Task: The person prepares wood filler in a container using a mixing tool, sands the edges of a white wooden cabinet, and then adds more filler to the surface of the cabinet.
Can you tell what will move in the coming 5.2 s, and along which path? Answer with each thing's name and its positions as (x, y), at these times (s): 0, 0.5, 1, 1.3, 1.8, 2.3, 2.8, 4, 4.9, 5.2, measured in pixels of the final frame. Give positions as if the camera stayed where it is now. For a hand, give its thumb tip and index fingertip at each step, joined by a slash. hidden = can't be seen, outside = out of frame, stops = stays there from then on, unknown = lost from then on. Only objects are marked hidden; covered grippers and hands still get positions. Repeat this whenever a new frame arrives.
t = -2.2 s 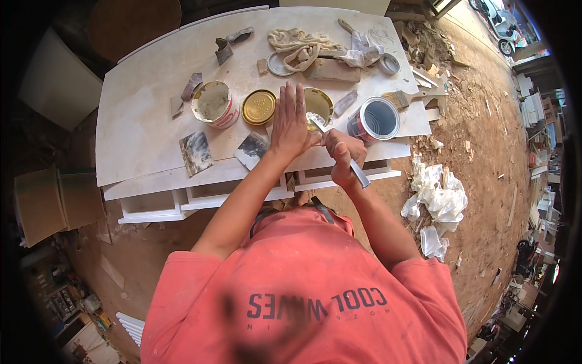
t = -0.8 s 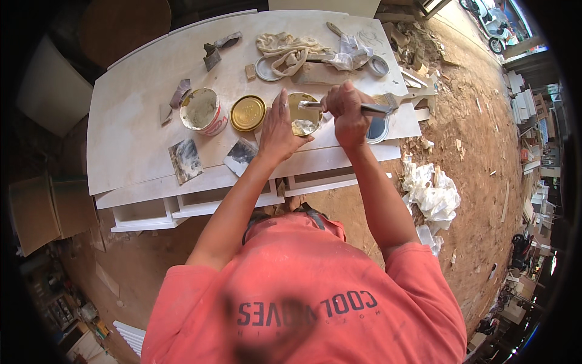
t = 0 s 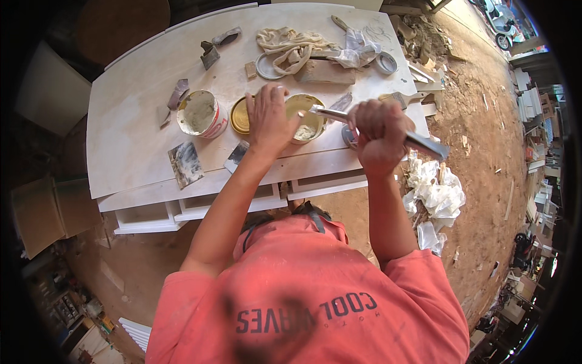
long metal mixing tool: (377, 128) (372, 143) (372, 139) (290, 160) (316, 234) (339, 280) (385, 272) (397, 225) (350, 137) (349, 135)
red and white filler tub: (201, 115) (201, 115) (197, 109) (231, 152) (248, 194) (273, 212) (288, 234) (244, 164) (198, 139) (198, 139)
dark metal scraper with white edge: (236, 157) (236, 157) (236, 157) (236, 157) (236, 157) (236, 157) (236, 157) (236, 157) (236, 157) (253, 156)
left hand: (301, 117)/(288, 93) (263, 117)/(249, 94) (224, 120)/(176, 110) (249, 175)/(203, 130) (268, 213)/(232, 160) (279, 217)/(256, 184) (286, 227)/(273, 218) (270, 194)/(211, 150) (231, 170)/(207, 157) (254, 168)/(252, 142)
right hand: (393, 102)/(377, 136) (385, 121)/(363, 147) (413, 117)/(392, 145) (330, 140)/(303, 165) (273, 230)/(300, 224) (326, 311)/(340, 269) (397, 273)/(381, 267) (495, 237)/(437, 255) (366, 121)/(338, 126) (367, 119)/(338, 126)

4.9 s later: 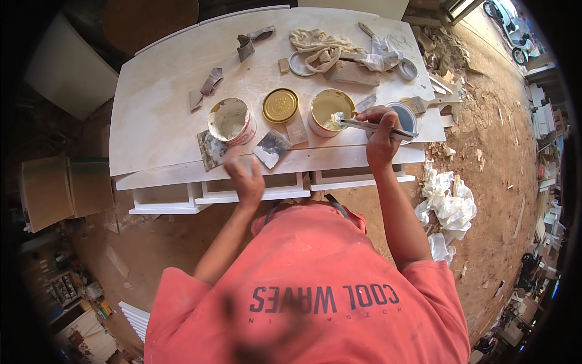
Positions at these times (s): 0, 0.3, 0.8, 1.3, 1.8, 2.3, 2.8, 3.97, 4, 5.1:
long metal mixing tool: (375, 127) (374, 125) (378, 122) (368, 139) (367, 140) (383, 134) (381, 112) (382, 103) (381, 102) (338, 129)
red and white filler tub: (232, 122) (232, 122) (232, 122) (232, 122) (232, 122) (232, 122) (232, 122) (232, 122) (232, 122) (286, 148)
dark metal scraper with white edge: (271, 148) (280, 144) (266, 129) (315, 113) (324, 107) (324, 96) (303, 99) (273, 141) (272, 140) hidden
left hand: (258, 156)/(236, 141) (280, 157)/(279, 132) (276, 133)/(262, 127) (315, 115)/(301, 110) (325, 110)/(317, 103) (323, 97)/(315, 84) (300, 95)/(291, 93) (267, 149)/(250, 140) (267, 149)/(250, 140) (301, 164)/(258, 131)
right hand: (389, 113)/(364, 117) (390, 111)/(364, 117) (389, 107)/(368, 122) (377, 130)/(358, 142) (373, 131)/(359, 144) (401, 125)/(383, 143) (411, 95)/(394, 113) (417, 82)/(395, 98) (418, 82)/(396, 98) (345, 109)/(322, 117)

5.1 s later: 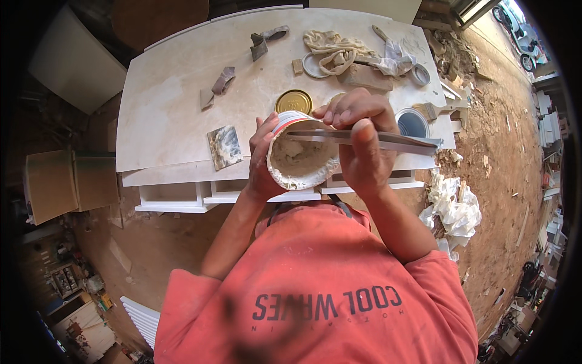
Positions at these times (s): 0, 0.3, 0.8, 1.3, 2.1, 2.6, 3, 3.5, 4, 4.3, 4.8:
long metal mixing tool: (362, 139) (373, 177) (395, 234) (437, 214) (434, 246) (427, 204) (416, 201) (431, 194) (403, 130) (371, 137) (379, 147)
red and white filler tub: (302, 152) (314, 160) (333, 175) (355, 183) (351, 177) (354, 186) (344, 181) (318, 149) (274, 146) (318, 164) (344, 165)
left hand: (315, 168)/(275, 134) (318, 173)/(290, 136) (319, 182)/(307, 151) (335, 183)/(347, 154) (326, 171)/(346, 162) (328, 179)/(341, 181) (323, 175)/(317, 182) (325, 164)/(279, 138) (297, 163)/(252, 133) (315, 189)/(312, 140) (336, 189)/(347, 139)
right hand: (371, 120)/(344, 126) (399, 160)/(354, 183) (372, 239)/(380, 241) (481, 238)/(429, 226) (435, 269)/(412, 227) (452, 175)/(417, 206) (446, 171)/(421, 203) (493, 183)/(460, 212) (415, 112)/(400, 135) (362, 134)/(365, 139) (371, 147)/(374, 150)

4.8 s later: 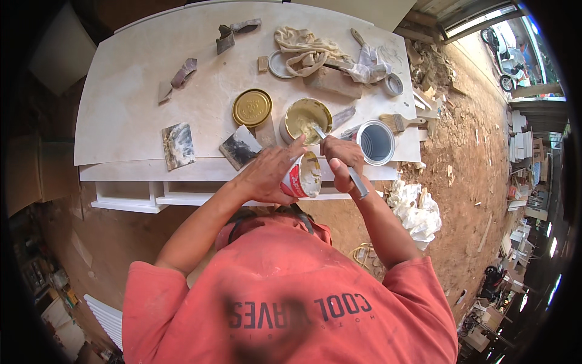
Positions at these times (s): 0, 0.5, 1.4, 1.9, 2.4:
long metal mixing tool: (340, 160) (365, 139) (393, 147) (371, 193) (373, 222)
red and white filler tub: (300, 176) (301, 176) (296, 175) (273, 173) (282, 198)
left hand: (291, 198)/(307, 148) (292, 196)/(303, 141) (288, 199)/(295, 144) (282, 192)/(253, 144) (208, 234)/(234, 135)
right hand: (331, 161)/(334, 163) (377, 132)/(370, 148) (419, 129)/(399, 149) (417, 182)/(382, 195) (350, 183)/(308, 150)

